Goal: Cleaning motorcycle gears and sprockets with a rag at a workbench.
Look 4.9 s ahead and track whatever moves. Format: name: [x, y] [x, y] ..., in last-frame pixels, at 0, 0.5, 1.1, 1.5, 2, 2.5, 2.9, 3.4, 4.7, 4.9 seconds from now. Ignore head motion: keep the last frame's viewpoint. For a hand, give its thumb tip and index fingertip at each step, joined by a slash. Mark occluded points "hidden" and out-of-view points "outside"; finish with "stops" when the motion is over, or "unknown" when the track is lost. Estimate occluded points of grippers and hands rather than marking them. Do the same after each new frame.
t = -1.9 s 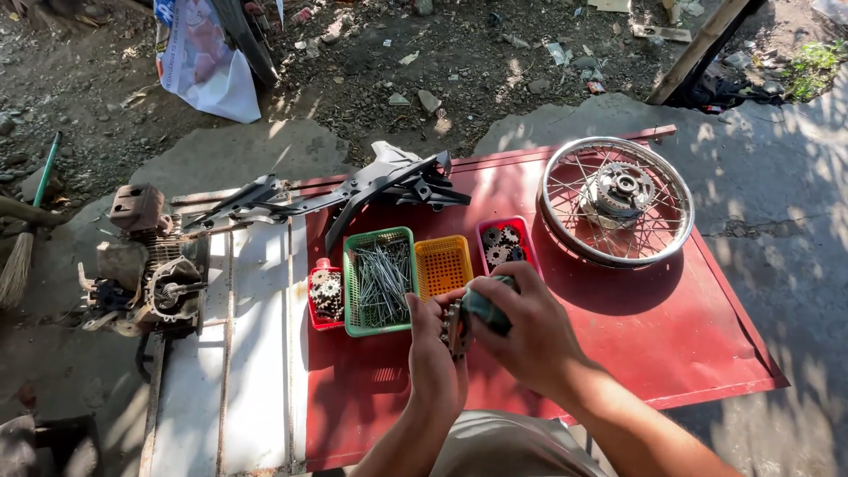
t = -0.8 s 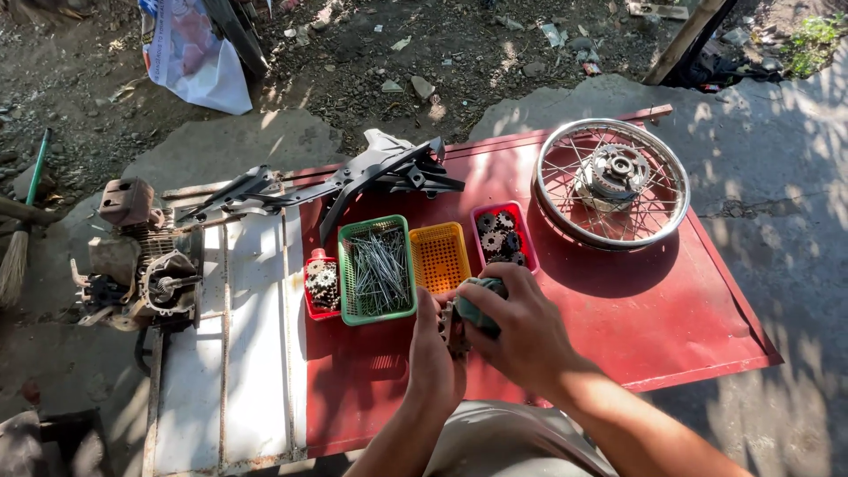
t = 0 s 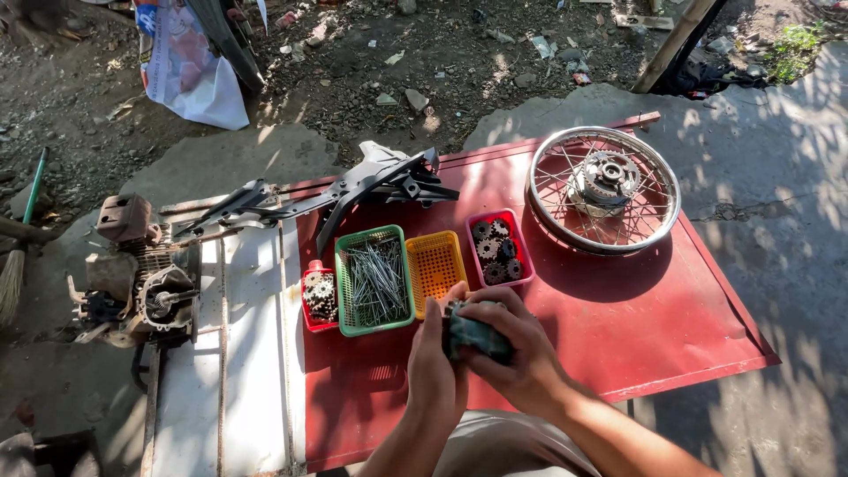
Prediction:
small metal sprocket: [452, 318] [454, 335] [457, 330] [460, 337] [446, 311] [443, 322] [431, 323] [420, 323] [431, 326] [432, 328]
green rag: [477, 335] [483, 301] [482, 296] [485, 297] [466, 339] [479, 301] [492, 313] [472, 325] [478, 332] [477, 333]
left hand: [434, 305]/[462, 290] [428, 305]/[465, 286] [423, 304]/[471, 281] [432, 309]/[474, 287] [414, 301]/[460, 277] [400, 298]/[449, 273] [395, 297]/[413, 296] [392, 305]/[404, 305] [418, 319]/[404, 313] [421, 322]/[406, 317]
right hand: [474, 360]/[463, 316] [468, 332]/[458, 293] [462, 326]/[459, 288] [464, 326]/[465, 286] [453, 358]/[450, 319] [466, 336]/[457, 295] [472, 335]/[472, 294] [455, 344]/[457, 305] [452, 351]/[462, 309] [455, 354]/[456, 316]

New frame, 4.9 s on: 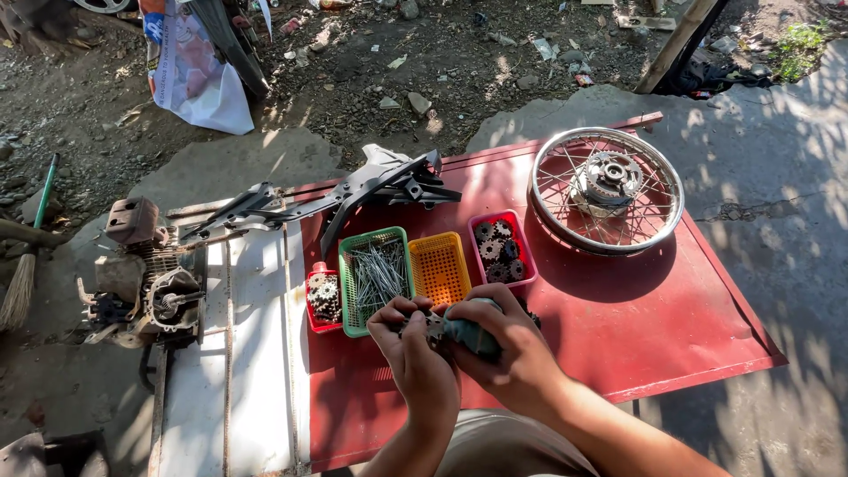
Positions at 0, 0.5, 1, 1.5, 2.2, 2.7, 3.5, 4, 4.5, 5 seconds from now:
left hand: [418, 322]/[403, 317] [421, 307]/[407, 307] [439, 308]/[420, 311] [412, 310]/[413, 304] [413, 312]/[416, 314] [416, 316]/[423, 320] [413, 317]/[421, 299] [433, 342]/[438, 311] [439, 337]/[433, 298] [425, 305]/[443, 300]
right hand: [452, 353]/[452, 315] [469, 341]/[467, 310] [458, 343]/[455, 318] [460, 352]/[454, 306] [471, 331]/[466, 301] [451, 357]/[441, 327] [462, 352]/[457, 314] [456, 362]/[446, 322] [461, 348]/[443, 324] [475, 333]/[463, 308]

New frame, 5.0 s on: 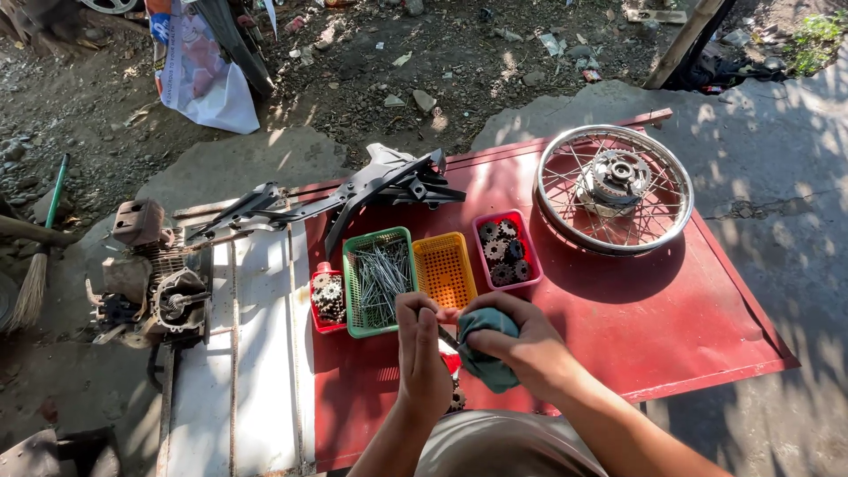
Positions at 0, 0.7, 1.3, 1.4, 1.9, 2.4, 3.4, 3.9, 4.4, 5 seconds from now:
small metal sprocket: [447, 337] hidden hidden hidden [455, 326] [454, 314] [447, 337] [453, 344] [458, 351] [448, 348]
green rag: [489, 346] [476, 331] [495, 340] [494, 339] [490, 336] [505, 337] [482, 350] [489, 356] [505, 340] [484, 359]
left hand: [425, 314]/[444, 308] [441, 324]/[447, 319] [455, 330]/[468, 317] [458, 333]/[470, 317] [458, 338]/[466, 312] [443, 316]/[452, 290] [429, 319]/[445, 325] [436, 326]/[448, 334] [439, 334]/[453, 333] [450, 363]/[456, 339]
right hand: [477, 342]/[465, 316] [469, 334]/[455, 308] [484, 356]/[472, 318] [484, 350]/[470, 321] [486, 353]/[475, 317] [500, 341]/[482, 313] [480, 366]/[460, 330] [488, 373]/[467, 329] [498, 337]/[480, 318] [473, 356]/[458, 337]

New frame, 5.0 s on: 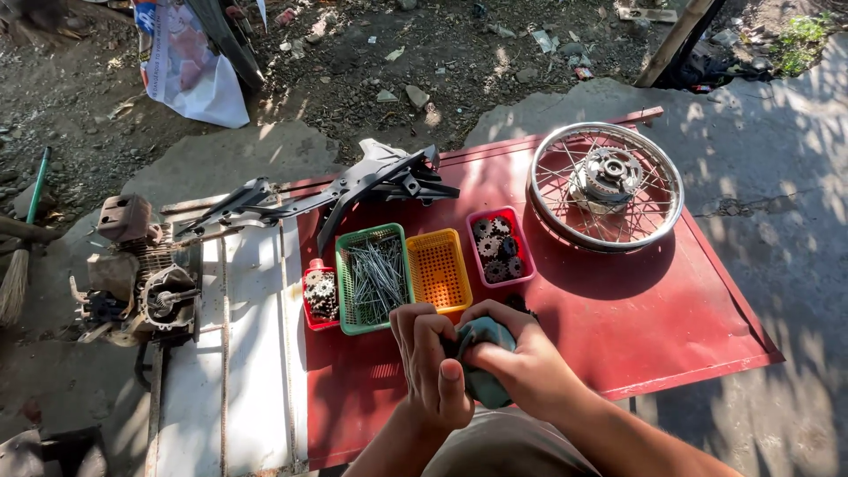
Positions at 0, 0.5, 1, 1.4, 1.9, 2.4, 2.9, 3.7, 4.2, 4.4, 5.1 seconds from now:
small metal sprocket: [450, 347] [435, 324] [439, 321] [449, 335] [466, 354] hidden hidden [473, 322] [435, 338] [437, 343] [448, 352]
green rag: [485, 358] [492, 354] [505, 344] [495, 347] [500, 345] [503, 351] [511, 346] [512, 342] [500, 344] [473, 351] [481, 367]
left hand: [453, 362]/[458, 337] [451, 331]/[449, 291] [468, 336]/[444, 294] [473, 351]/[453, 297] [488, 365]/[476, 309] [492, 365]/[482, 310] [488, 362]/[482, 305] [467, 322]/[465, 284] [409, 303]/[425, 315] [413, 310]/[435, 320] [433, 319]/[438, 329]
right hand: [474, 355]/[458, 336] [491, 350]/[473, 323] [499, 350]/[481, 320] [490, 370]/[476, 330] [493, 343]/[474, 325] [500, 357]/[476, 332] [504, 345]/[486, 319] [508, 345]/[489, 315] [494, 355]/[482, 327] [466, 373]/[459, 336] [477, 378]/[462, 342]

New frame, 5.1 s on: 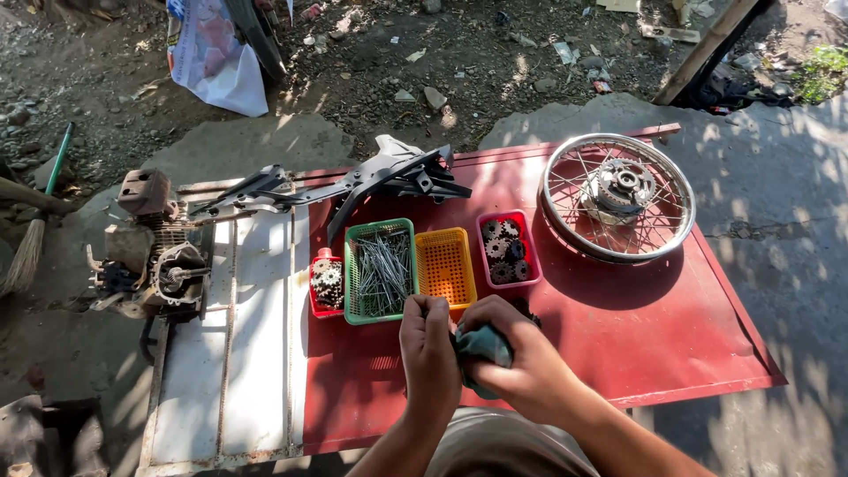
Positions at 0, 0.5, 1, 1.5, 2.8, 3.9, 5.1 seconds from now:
green rag: [482, 354] [493, 352] [505, 350] [483, 360] [480, 370] [468, 320] [480, 322]
left hand: [437, 305]/[442, 315] [446, 310]/[452, 317] [436, 321]/[454, 320] [451, 332]/[458, 326] [432, 316]/[444, 292] [437, 313]/[470, 304] [492, 358]/[457, 304]
right hand: [479, 365]/[466, 329] [487, 358]/[473, 327] [495, 349]/[480, 329] [475, 359]/[461, 335] [474, 369]/[454, 338] [466, 332]/[458, 306] [473, 352]/[475, 286]

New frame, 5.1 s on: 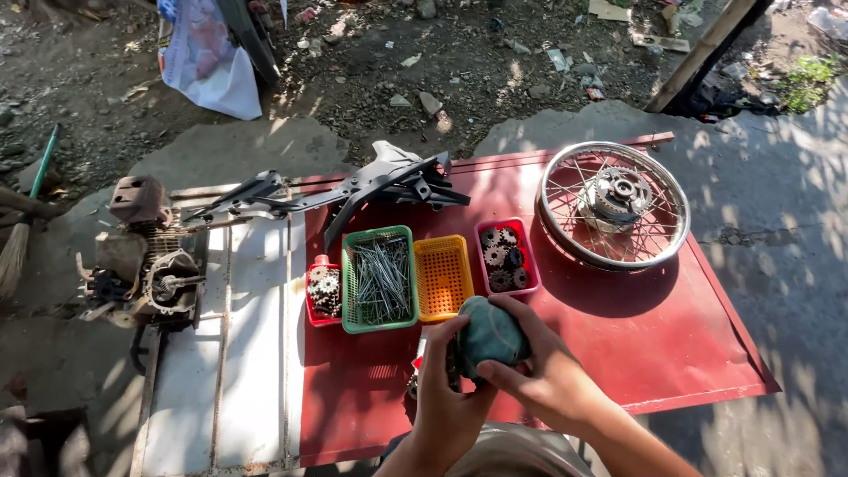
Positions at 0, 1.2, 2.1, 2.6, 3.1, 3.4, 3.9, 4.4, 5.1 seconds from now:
small metal sprocket: [453, 364] [448, 358] [436, 344] [448, 339] [445, 343] [443, 345] [444, 344] [445, 344] hidden
green rag: [489, 337] [492, 353] [486, 346] [474, 334] [471, 340] [468, 331] [472, 338] [503, 360] [481, 332]
left hand: [501, 374]/[466, 319] [501, 393]/[489, 332] [420, 310]/[442, 305] [418, 311]/[462, 300] [431, 318]/[471, 307] [418, 320]/[464, 308] [431, 325]/[468, 305] [424, 321]/[454, 310] [448, 320]/[477, 296]
right hand: [482, 368]/[483, 299] [465, 378]/[485, 300] [475, 374]/[473, 340] [466, 321]/[453, 323] [460, 336]/[467, 339] [460, 328]/[456, 320] [461, 339]/[461, 336] [493, 358]/[490, 347] [471, 334]/[474, 333]

